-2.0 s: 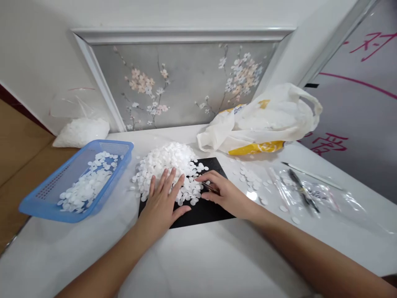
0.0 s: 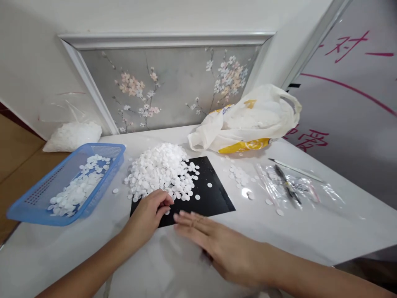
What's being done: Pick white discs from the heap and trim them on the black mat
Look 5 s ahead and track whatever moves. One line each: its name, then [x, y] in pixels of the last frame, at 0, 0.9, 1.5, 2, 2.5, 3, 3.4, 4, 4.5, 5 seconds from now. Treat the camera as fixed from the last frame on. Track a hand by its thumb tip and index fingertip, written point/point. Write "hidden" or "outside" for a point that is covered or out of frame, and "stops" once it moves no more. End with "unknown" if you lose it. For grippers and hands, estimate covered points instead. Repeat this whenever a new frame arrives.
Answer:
metal thread snips: hidden [201, 184] [202, 190] [198, 195] [186, 190] [182, 199] [182, 200] [182, 201] [183, 203] [212, 182]
small white disc: hidden [189, 206] [187, 206] [183, 203] [176, 197] [176, 199] [177, 199] [177, 201] [178, 204] hidden
left hand: [166, 204]/[171, 208] [178, 191]/[177, 198] [176, 198]/[174, 204] [186, 203]/[185, 201] [178, 193]/[180, 193] [179, 196]/[183, 197] [180, 196]/[183, 199] [180, 197]/[185, 200] [179, 200]/[184, 203] [175, 195]/[177, 200]
right hand: [209, 258]/[174, 235] [187, 188]/[194, 201] [185, 196]/[190, 204] [183, 199]/[191, 210] [193, 191]/[180, 181] [191, 202]/[177, 190] [191, 204]/[177, 192] [192, 204]/[177, 193] [192, 204]/[177, 195] unknown

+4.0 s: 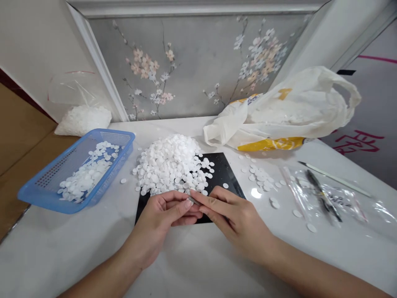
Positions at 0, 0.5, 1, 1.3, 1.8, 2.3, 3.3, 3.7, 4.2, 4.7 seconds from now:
metal thread snips: [196, 202] [197, 204] [232, 182] [249, 171] [218, 193] [216, 193] [197, 201] stops
small white disc: hidden hidden [200, 207] [200, 207] [200, 207] [199, 208] [191, 200] stops
left hand: [195, 199]/[200, 201] [193, 202]/[197, 205] [188, 195]/[190, 200] [172, 181]/[174, 191] [176, 183]/[184, 191] [204, 205]/[200, 207] [196, 197]/[197, 198] [196, 199]/[200, 202] stops

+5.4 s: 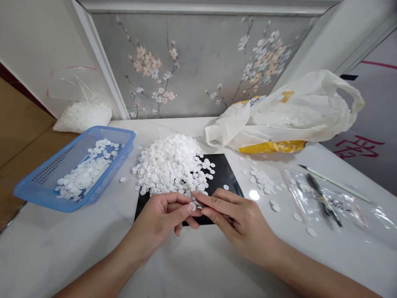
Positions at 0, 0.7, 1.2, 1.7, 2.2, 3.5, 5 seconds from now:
metal thread snips: [198, 203] [199, 207] [199, 209] [245, 170] [230, 190] [212, 200] [210, 189]
small white disc: [193, 206] [193, 208] [194, 209] [184, 194] hidden hidden hidden
left hand: [198, 205]/[200, 209] [198, 206]/[201, 213] [198, 207]/[201, 213] [182, 188]/[189, 194] [172, 182]/[165, 196] [180, 204]/[175, 208] [189, 190]/[183, 201]
right hand: [208, 208]/[192, 195] [207, 210]/[190, 197] [207, 210]/[190, 197] [231, 169]/[229, 171] [215, 189]/[214, 194] [209, 201]/[212, 204] [208, 190]/[210, 196]

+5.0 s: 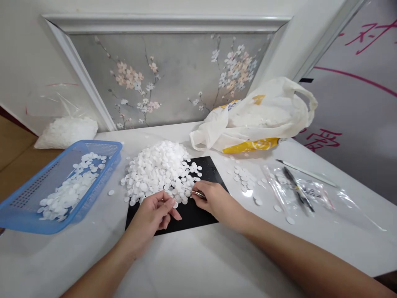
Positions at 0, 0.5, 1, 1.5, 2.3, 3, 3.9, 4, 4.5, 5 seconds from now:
metal thread snips: [198, 195] [195, 196] [192, 197] [201, 197] [209, 197] [207, 193] [194, 207] [196, 207] [201, 200] [198, 193]
left hand: [177, 197]/[172, 209] [184, 200]/[188, 215] [165, 193]/[161, 205] [172, 204]/[171, 209] [173, 209]/[174, 215] [173, 212]/[175, 216] [170, 208]/[177, 209] [172, 210]/[178, 212] [172, 211]/[170, 217] [180, 206]/[178, 219]
right hand: [196, 195]/[198, 201] [184, 204]/[193, 211] [188, 201]/[189, 202] [194, 200]/[193, 204] [200, 201]/[201, 207] [207, 201]/[204, 200] [188, 212]/[194, 217] [189, 210]/[195, 216] [197, 203]/[198, 208] [189, 202]/[197, 205]

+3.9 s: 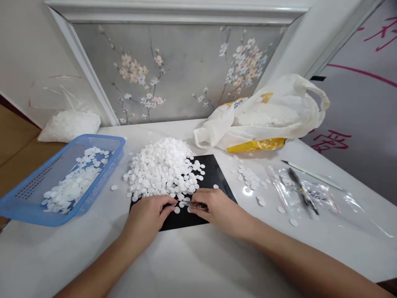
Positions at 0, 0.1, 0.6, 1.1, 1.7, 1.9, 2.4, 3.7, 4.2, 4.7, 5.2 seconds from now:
metal thread snips: [196, 204] [198, 204] [203, 198] [201, 191] [199, 193] [203, 195] [203, 203] [203, 187] [197, 197] [199, 192] [202, 190]
small white disc: hidden hidden hidden hidden hidden hidden hidden [185, 211] [186, 212] [183, 209] [182, 202]
left hand: [172, 205]/[179, 206] [173, 206]/[179, 208] [174, 207]/[172, 214] [183, 204]/[180, 216] [186, 205]/[184, 220] [183, 205]/[179, 216] [163, 209]/[155, 207] [175, 200]/[169, 201] [181, 200]/[178, 211] [184, 197]/[180, 217] [184, 197]/[179, 211]
right hand: [190, 209]/[196, 214] [191, 207]/[197, 214] [199, 201]/[200, 205] [192, 200]/[199, 203] [191, 200]/[195, 204] [191, 198]/[197, 204] [196, 212]/[200, 213] [193, 198]/[196, 198] [187, 210]/[190, 212] [184, 205]/[190, 210] [187, 193]/[195, 200]

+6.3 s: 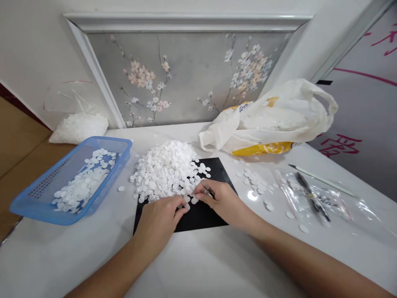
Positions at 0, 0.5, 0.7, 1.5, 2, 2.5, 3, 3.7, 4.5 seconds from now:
metal thread snips: [209, 191] [208, 196] [213, 183] [210, 195] [212, 195] [211, 191] [215, 188] [208, 194] [211, 191]
left hand: [183, 206]/[184, 209] [184, 200]/[177, 212] [182, 201]/[175, 210] [183, 207]/[186, 209] [186, 198]/[182, 210] [183, 198]/[178, 209] [185, 198]/[181, 210] [191, 200]/[189, 212] [187, 199]/[180, 209]
right hand: [198, 194]/[196, 198] [195, 197]/[197, 203] [200, 189]/[207, 195] [201, 198]/[202, 205] [204, 202]/[205, 203] [201, 195]/[199, 198] [209, 196]/[207, 197] [191, 203]/[201, 209] [194, 196]/[201, 200]

